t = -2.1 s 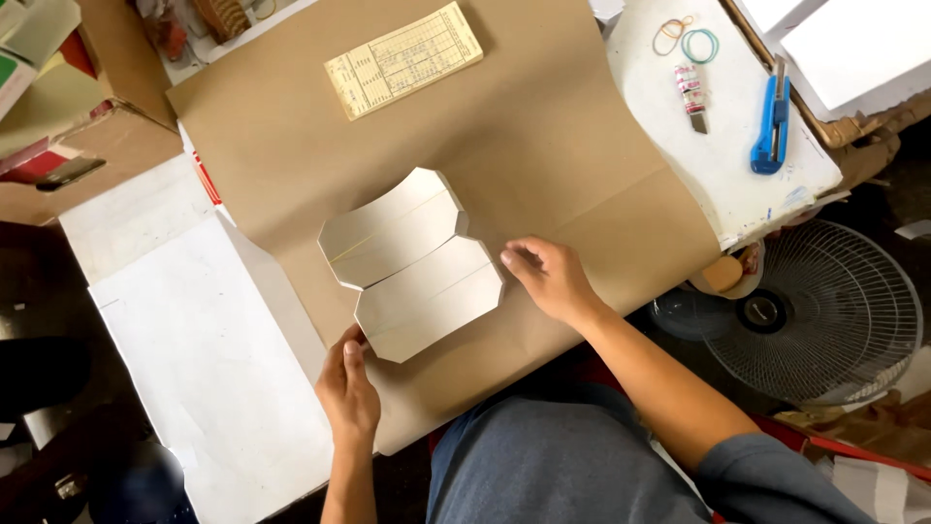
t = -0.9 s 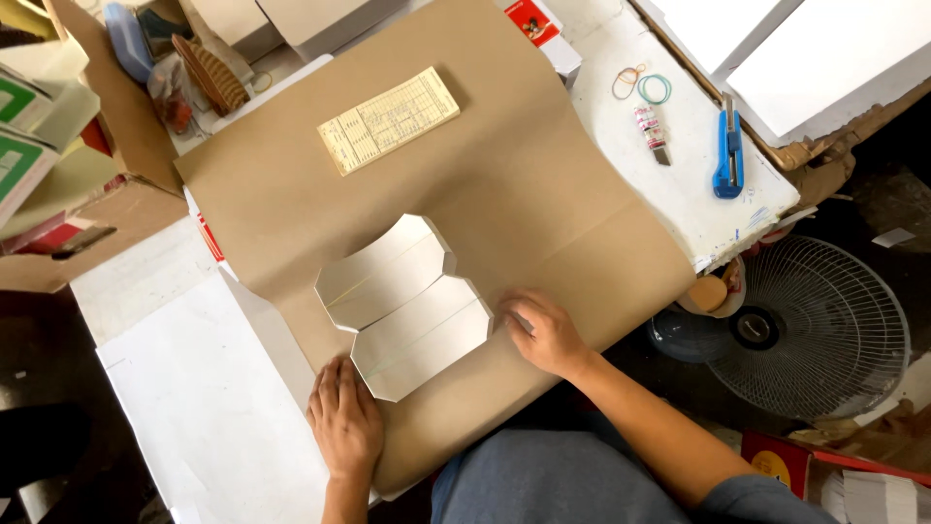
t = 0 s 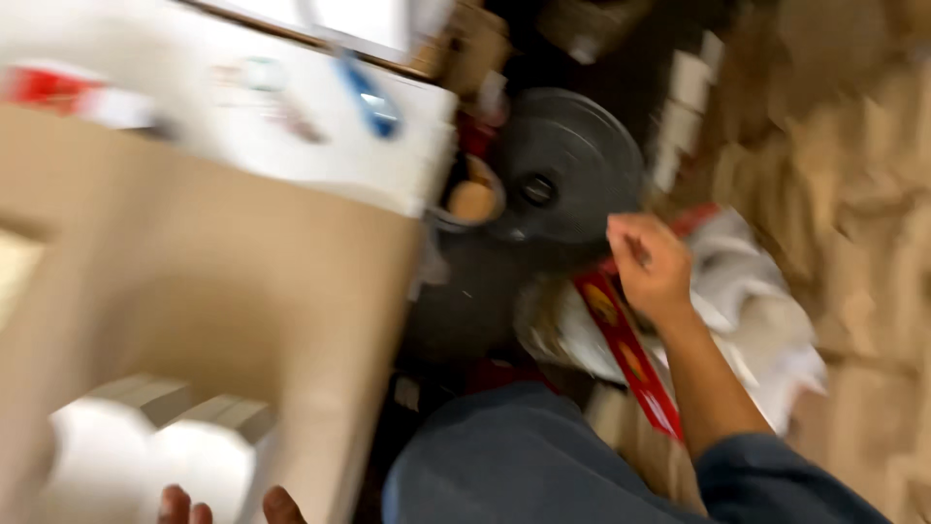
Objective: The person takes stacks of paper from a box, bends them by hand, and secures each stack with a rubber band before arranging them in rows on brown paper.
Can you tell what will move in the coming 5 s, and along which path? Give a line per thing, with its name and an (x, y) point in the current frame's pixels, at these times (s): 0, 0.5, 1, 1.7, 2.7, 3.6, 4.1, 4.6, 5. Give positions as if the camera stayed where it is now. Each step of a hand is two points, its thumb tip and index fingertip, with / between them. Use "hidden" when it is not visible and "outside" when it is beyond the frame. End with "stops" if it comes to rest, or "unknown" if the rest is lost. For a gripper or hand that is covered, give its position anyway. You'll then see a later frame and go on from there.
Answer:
stack of white die-cut paper: hidden (765, 252) (693, 261) (421, 351) (382, 370) (317, 315) (315, 318) (316, 317) (306, 319)
right hand: (616, 236)/(616, 228) (769, 274)/(774, 254) (729, 255)/(714, 234) (473, 336)/(454, 306) (400, 305)/(332, 299) (351, 289)/(295, 231) (340, 276)/(299, 234) (341, 268)/(306, 231) (293, 225)/(304, 237)

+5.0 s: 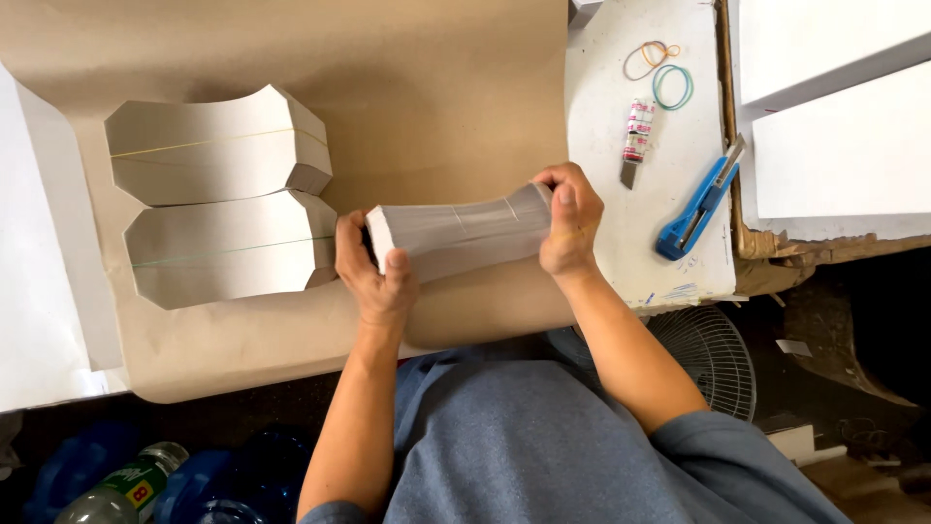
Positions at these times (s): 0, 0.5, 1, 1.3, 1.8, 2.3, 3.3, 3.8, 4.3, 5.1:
stack of white die-cut paper: (460, 236) (496, 260) (501, 257) (503, 265) (507, 272) (495, 350) (555, 326) (550, 293) (506, 320) (239, 344)
yellow rubber band: (581, 291) (594, 288) (606, 286) (631, 290) (652, 285) (634, 449) hidden hidden hidden (235, 347)
left hand: (403, 256)/(377, 220) (432, 297)/(397, 232) (425, 315)/(392, 229) (418, 320)/(389, 234) (414, 325)/(392, 253) (414, 395)/(426, 311) (446, 352)/(431, 346) (466, 331)/(428, 244) (432, 362)/(399, 298) (183, 323)/(196, 319)
right hand: (566, 190)/(539, 185) (557, 271)/(556, 188) (561, 281)/(569, 192) (565, 295)/(572, 206) (557, 301)/(567, 220) (599, 442)/(565, 400) (583, 339)/(591, 275) (582, 316)/(620, 238) (576, 339)/(580, 265) (395, 303)/(402, 298)

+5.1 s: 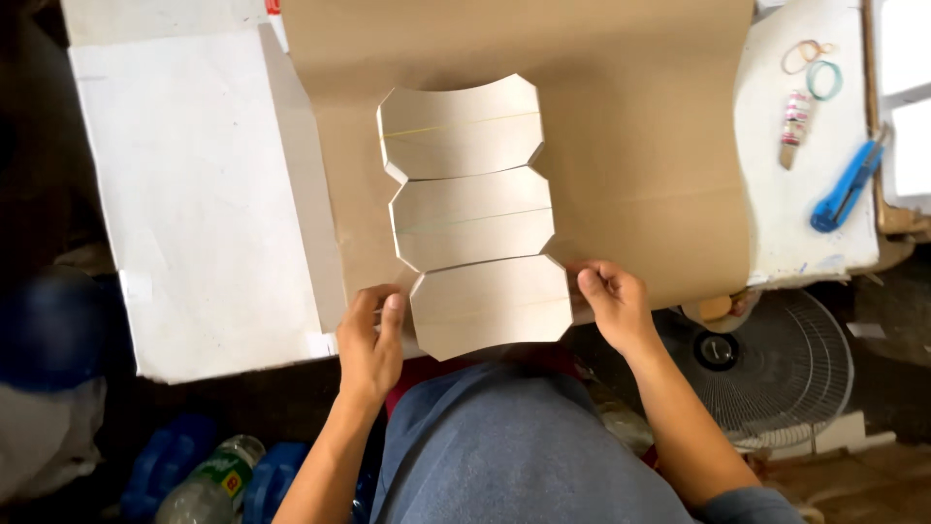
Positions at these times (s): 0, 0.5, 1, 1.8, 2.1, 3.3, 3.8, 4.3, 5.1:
stack of white die-cut paper: (490, 306) (482, 310) (482, 310) (465, 297) (441, 319) stops
stack of white die-cut paper: hidden hidden hidden hidden hidden outside outside outside (795, 367)
yellow rubber band: (490, 309) (481, 314) (481, 314) (467, 296) (472, 315) stops
left hand: (400, 296)/(398, 295) (397, 288)/(399, 265) (354, 274)/(340, 224) (366, 277)/(361, 189) (332, 230)/(334, 159) unknown
right hand: (572, 279)/(568, 276) (578, 247)/(576, 225) (564, 251)/(576, 221) (559, 261)/(536, 181) (566, 226)/(550, 158) (771, 507)/(774, 491) outside outside (741, 348)/(782, 296)

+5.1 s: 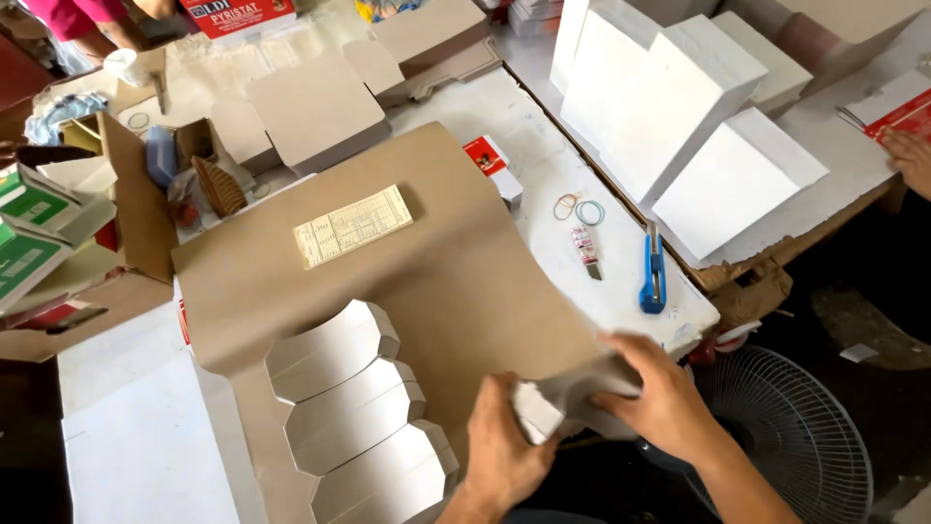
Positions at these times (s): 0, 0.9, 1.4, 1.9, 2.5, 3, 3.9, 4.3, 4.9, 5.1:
stack of white die-cut paper: (570, 400) (548, 330) (566, 341) (548, 328) (538, 331) (537, 330) (542, 323) (546, 321) stops
yellow rubber band: hidden hidden (649, 330) (636, 332) (634, 338) (635, 337) (642, 337) (639, 343) (642, 322) (629, 297)
left hand: (556, 430)/(524, 381) (514, 378)/(482, 357) (540, 401)/(515, 361) (532, 391)/(470, 349) (537, 393)/(465, 354) stops
right hand: (596, 408)/(596, 357) (650, 353)/(623, 267) (611, 354)/(569, 304) (607, 355)/(573, 289) (602, 347)/(577, 287) (605, 348)/(580, 284) (620, 367)/(585, 286) (610, 369)/(581, 289) (609, 317)/(576, 279) (590, 305)/(566, 277)

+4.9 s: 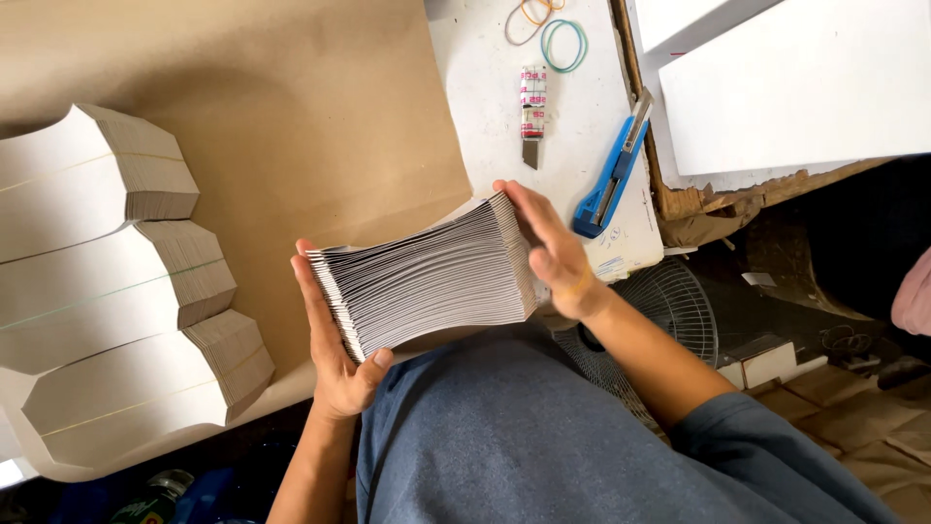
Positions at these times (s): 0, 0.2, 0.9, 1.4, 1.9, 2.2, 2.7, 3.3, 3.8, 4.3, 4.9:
stack of white die-cut paper: (422, 279) (419, 280) (422, 306) (419, 295) (419, 292) (419, 289) (434, 279) (425, 295) (425, 289) (412, 276) (415, 245)
yellow rubber band: (579, 291) (580, 247) (565, 238) (568, 234) (572, 236) (571, 235) (576, 234) (577, 235) (582, 246) (561, 284) hidden
left hand: (392, 351)/(295, 256) (389, 351)/(293, 258) (369, 325)/(298, 275) (378, 337)/(340, 316) (380, 345)/(353, 342) (393, 357)/(358, 342) (399, 351)/(362, 326) (386, 334)/(275, 248) (363, 300)/(292, 240) (305, 325)/(273, 249) (375, 325)/(291, 224)
right hand: (536, 272)/(516, 180) (517, 237)/(501, 175) (500, 249)/(481, 196) (502, 249)/(480, 181) (505, 261)/(479, 177) (504, 258)/(480, 175) (503, 230)/(503, 178) (509, 249)/(498, 205) (506, 259)/(490, 196) (522, 271)/(506, 169) (520, 277)/(502, 158)

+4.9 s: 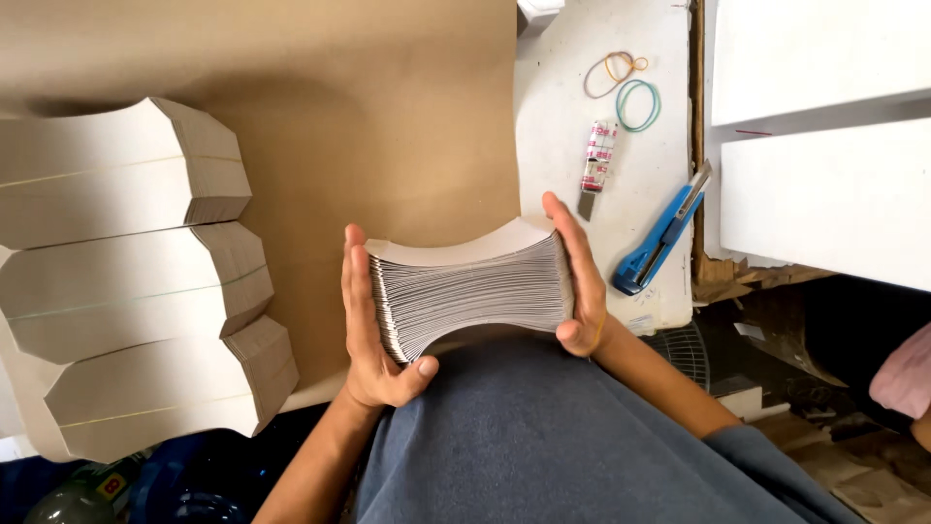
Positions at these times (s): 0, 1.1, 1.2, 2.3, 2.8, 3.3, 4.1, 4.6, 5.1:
stack of white die-cut paper: (470, 285) (454, 253) (476, 297) (443, 282) (434, 371) (358, 317) (463, 439) (463, 306) (467, 317)
left hand: (421, 363)/(347, 246) (374, 280)/(362, 237) (387, 297)/(399, 248) (362, 274)/(343, 230) unknown
right hand: (574, 335)/(565, 205) (572, 192)/(537, 193) (570, 205)/(518, 195) (595, 269)/(556, 243) (574, 358)/(518, 336) (648, 476)/(660, 471) (510, 412)/(503, 347) (532, 333)/(546, 252) (516, 323)/(536, 256)

